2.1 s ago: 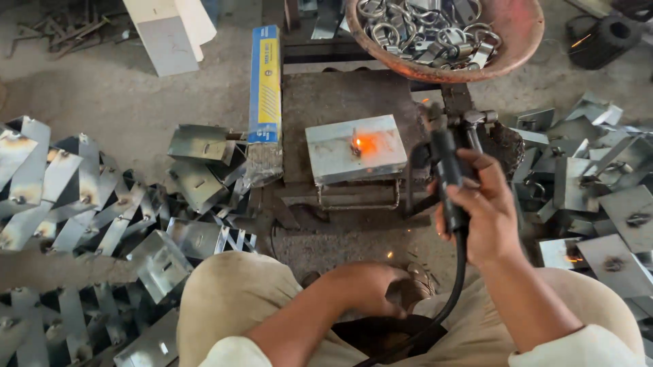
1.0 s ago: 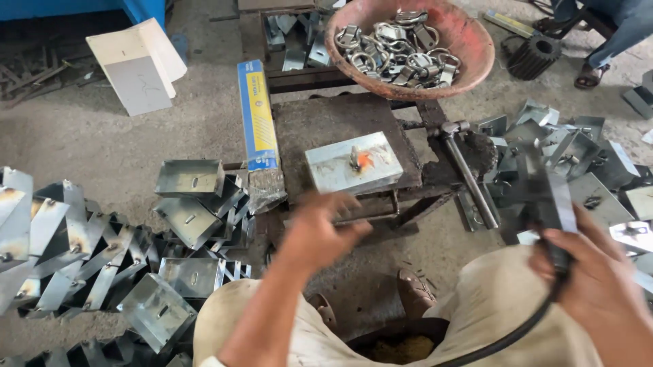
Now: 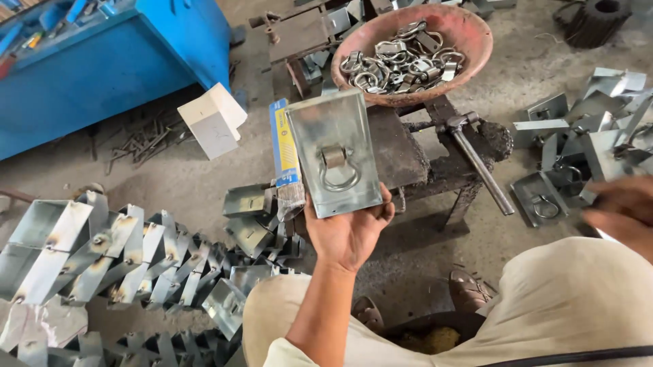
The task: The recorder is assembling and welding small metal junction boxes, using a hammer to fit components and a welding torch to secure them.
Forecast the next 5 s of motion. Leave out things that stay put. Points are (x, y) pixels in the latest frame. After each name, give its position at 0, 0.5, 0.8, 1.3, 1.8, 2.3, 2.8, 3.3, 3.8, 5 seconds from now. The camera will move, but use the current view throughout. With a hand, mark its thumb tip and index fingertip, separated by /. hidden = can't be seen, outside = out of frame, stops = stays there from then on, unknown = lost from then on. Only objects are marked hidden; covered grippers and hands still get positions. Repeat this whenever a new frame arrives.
steel-handled hammer: (476, 161) (465, 156) (458, 151) (469, 85) (407, 137) (479, 152) (481, 153) (465, 156) (469, 151) (398, 163)
welded metal box with ring: (335, 154) (337, 152) (329, 168) (339, 162) (336, 165) (344, 159) (349, 157) (354, 173) stops
left hand: (311, 188)/(358, 172) (293, 181)/(316, 168) (340, 174)/(306, 98) (341, 176)/(322, 95) (342, 176)/(322, 92) (311, 191)/(357, 178) (325, 192)/(379, 182) (335, 201)/(308, 154) (336, 210)/(312, 163) (329, 214)/(308, 168)
right hand: (574, 213)/(574, 192) (467, 172)/(483, 161) (465, 182)/(476, 162) (472, 149)/(483, 127) (436, 181)/(439, 150) (505, 186)/(503, 160) (487, 178)/(502, 152) (468, 177)/(482, 162) (479, 179)/(488, 157) (406, 206)/(417, 182)

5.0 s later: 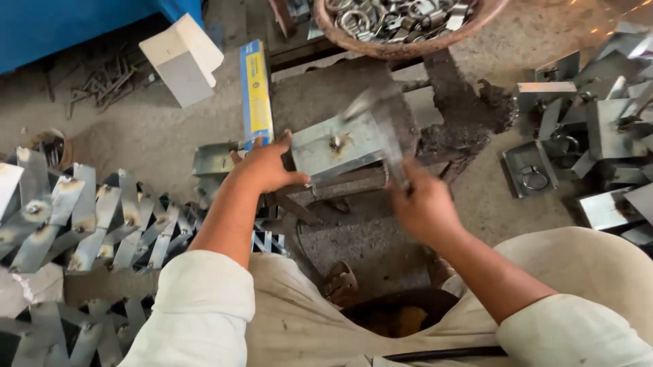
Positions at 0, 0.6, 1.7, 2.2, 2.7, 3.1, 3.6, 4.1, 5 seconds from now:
black welding electrode holder: hidden hidden hidden hidden hidden (327, 185) (303, 203) (306, 201) (301, 194)
steel-handled hammer: (386, 135) (388, 129) (458, 131) stops
welded metal box with ring: (338, 147) (330, 146) (321, 152) (291, 152) stops
left hand: (307, 187)/(285, 132) (303, 187)/(280, 132) (302, 182)/(274, 133) (338, 239)/(335, 233) (348, 256)/(350, 239) (364, 274)/(361, 243) (363, 269)/(362, 265) (364, 274)/(364, 264) (371, 268)/(368, 262)
right hand: (392, 184)/(407, 155) (395, 176)/(410, 146) (468, 159)/(471, 130) unknown

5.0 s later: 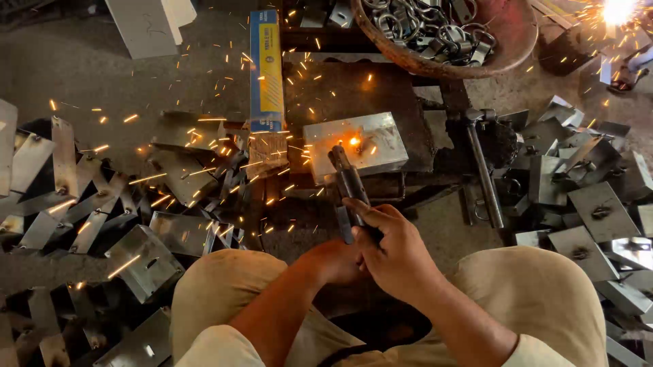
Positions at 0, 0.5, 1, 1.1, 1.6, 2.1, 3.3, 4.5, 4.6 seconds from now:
black welding electrode holder: (352, 192) (363, 201) (363, 198) (364, 197) (538, 199) (528, 308) hidden hidden hidden
slotted metal box: (189, 133) (189, 133) (189, 133) (189, 133) (189, 133) (189, 133) (189, 133) (203, 140) (226, 157)
left hand: (370, 272)/(363, 266) (376, 280)/(368, 268) (377, 282)/(365, 265) (377, 283)/(367, 265) (353, 197)/(337, 161) (315, 168)/(317, 92) (305, 199)/(283, 164) (170, 146)/(171, 139) (177, 158)/(177, 150)
right hand: (356, 231)/(345, 196) (362, 227)/(352, 196) (363, 223)/(356, 197) (363, 224)/(355, 194) (537, 219)/(539, 199) (531, 306)/(502, 318) (539, 181)/(532, 198) (460, 178)/(466, 188) (453, 183)/(459, 187)

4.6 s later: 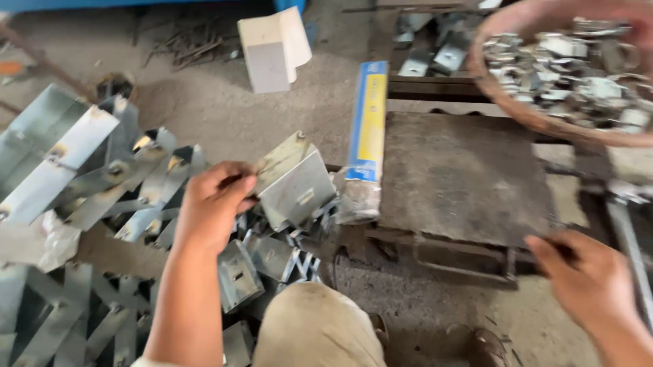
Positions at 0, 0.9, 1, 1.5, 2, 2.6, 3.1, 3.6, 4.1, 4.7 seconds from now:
steel-handled hammer: (631, 245) (631, 245) (631, 245) (631, 245) (631, 245) (631, 245) (631, 245) (583, 235) (619, 227) (503, 309)
slotted metal box: (293, 181) (435, 237) (425, 235) (446, 252) (442, 258) (438, 259) (438, 259) (438, 259) (442, 250) (439, 243)
steel ring with tab: hidden hidden hidden hidden (491, 54) (533, 148) (424, 230) (438, 216) (442, 229) (432, 218)
left hand: (251, 180)/(252, 173) (486, 286)/(488, 261) (493, 227)/(481, 219) (476, 185)/(454, 180) (517, 89)/(520, 53) (523, 131)/(537, 125) (409, 199)/(417, 201) (440, 197)/(428, 193) (441, 206)/(451, 197) (423, 195)/(421, 186)
right hand: (532, 244)/(541, 249) (521, 250)/(527, 245) (538, 242)/(539, 240) (483, 270)/(485, 259) (453, 275)/(457, 264) (523, 244)/(517, 239) (557, 252)/(566, 247) (568, 262)/(589, 250) (595, 274)/(633, 240) (502, 341)/(512, 311)

